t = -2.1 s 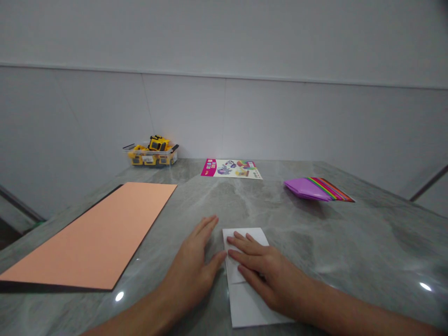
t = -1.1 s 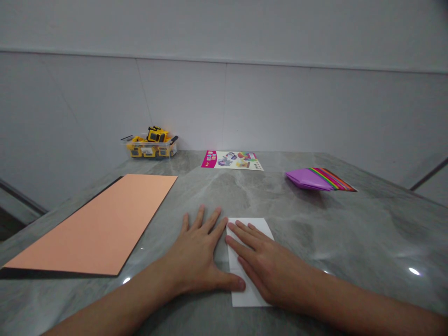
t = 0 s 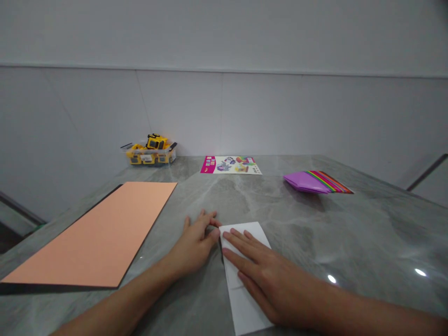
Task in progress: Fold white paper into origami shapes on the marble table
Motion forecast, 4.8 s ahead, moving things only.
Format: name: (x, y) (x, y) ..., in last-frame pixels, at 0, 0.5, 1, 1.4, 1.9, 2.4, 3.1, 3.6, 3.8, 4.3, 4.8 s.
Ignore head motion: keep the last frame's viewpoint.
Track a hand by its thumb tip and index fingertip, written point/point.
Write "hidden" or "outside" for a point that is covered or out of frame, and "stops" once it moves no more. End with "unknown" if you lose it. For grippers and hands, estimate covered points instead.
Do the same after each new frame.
folded white paper: (249, 271) (252, 261) (249, 262) (252, 246) (257, 197) stops
left hand: (221, 231)/(224, 231) (242, 247)/(251, 236) (244, 249)/(250, 251) (246, 240)/(249, 239) (246, 200)/(250, 196) (245, 197)/(247, 194) stops
right hand: (245, 277)/(222, 253) (248, 260)/(230, 234) (244, 259)/(228, 233) (245, 244)/(232, 223) (257, 226)/(251, 204) (253, 232)/(243, 211) (253, 233)/(242, 210) (254, 233)/(242, 211) (256, 232)/(243, 211) (258, 228)/(248, 206) (260, 226)/(248, 205)

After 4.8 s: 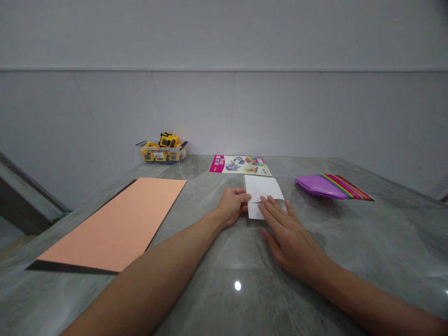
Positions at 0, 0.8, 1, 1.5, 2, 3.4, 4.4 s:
folded white paper: (265, 196) (276, 228) (275, 226) (276, 225) (273, 225) outside (258, 210)
left hand: (253, 198)/(258, 193) (266, 226)/(269, 217) (267, 225)/(270, 215) (264, 224)/(270, 217) (261, 220)/(266, 218) (227, 200)/(226, 209) (240, 203)/(253, 211)
right hand: (268, 228)/(257, 206) (275, 214)/(265, 214) (273, 222)/(266, 212) (272, 222)/(270, 210) (270, 221)/(267, 212) (427, 153)/(376, 180) (279, 220)/(301, 252)

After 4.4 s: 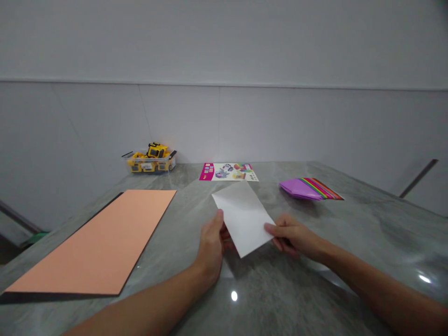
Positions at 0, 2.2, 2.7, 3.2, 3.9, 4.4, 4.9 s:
folded white paper: (244, 217) hidden (269, 239) (270, 248) (268, 256) stops
left hand: (227, 211)/(239, 218) (257, 235)/(257, 253) (261, 267)/(267, 264) (257, 265)/(255, 256) (265, 292)/(246, 222) (268, 275)/(245, 233) (272, 283)/(253, 248)

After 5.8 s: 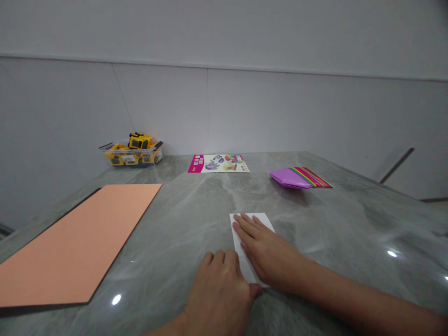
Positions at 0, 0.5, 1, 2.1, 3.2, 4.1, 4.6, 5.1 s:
folded white paper: (255, 247) (257, 248) (257, 248) (257, 247) (258, 248) (255, 232) (246, 220) (242, 235)
left hand: (255, 286)/(245, 271) (247, 286)/(244, 295) (246, 285)/(243, 293) (249, 284)/(242, 281) (252, 274)/(247, 266) (238, 237)/(229, 222) (240, 224)/(241, 236) (227, 205)/(228, 207)

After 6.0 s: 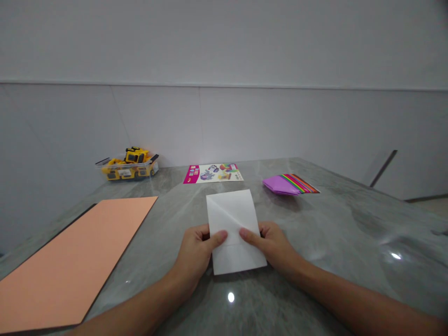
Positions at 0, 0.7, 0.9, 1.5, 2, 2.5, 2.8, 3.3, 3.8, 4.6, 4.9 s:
folded white paper: (234, 231) (235, 253) (234, 254) (230, 249) (234, 246) (236, 246) (231, 241) (227, 233) (223, 233) (232, 219) (238, 233)
left hand: (229, 232)/(233, 232) (234, 233)/(233, 235) (234, 231)/(233, 231) (226, 222)/(226, 225) (225, 218)/(227, 226) (235, 232)/(234, 224) (229, 226)/(226, 221) (230, 227)/(225, 216) (226, 228)/(220, 214) (218, 215)/(226, 222) (222, 219)/(228, 227)
right hand: (240, 232)/(238, 243) (236, 243)/(233, 248) (235, 245)/(232, 249) (230, 244)/(227, 237) (234, 239)/(231, 232) (234, 237)/(232, 234) (233, 236)/(231, 238) (235, 230)/(239, 242) (234, 235)/(242, 256) (241, 222)/(250, 253) (244, 256)/(261, 304)

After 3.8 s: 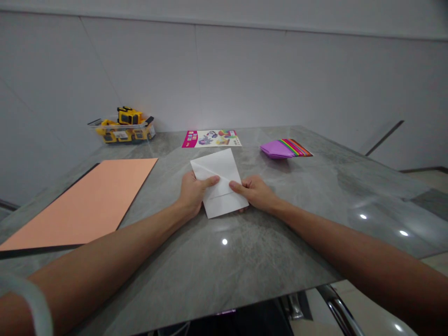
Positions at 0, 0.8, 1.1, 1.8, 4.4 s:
folded white paper: (219, 183) (228, 172) (232, 182) (228, 193) (222, 174)
left hand: (222, 178)/(217, 168) (215, 169)/(222, 176) (219, 172)/(224, 179) (224, 172)/(224, 174) (213, 170)/(215, 175)
right hand: (229, 184)/(235, 201) (236, 173)/(241, 198) (236, 194)/(247, 228) (231, 190)/(227, 189) (220, 191)/(217, 181)

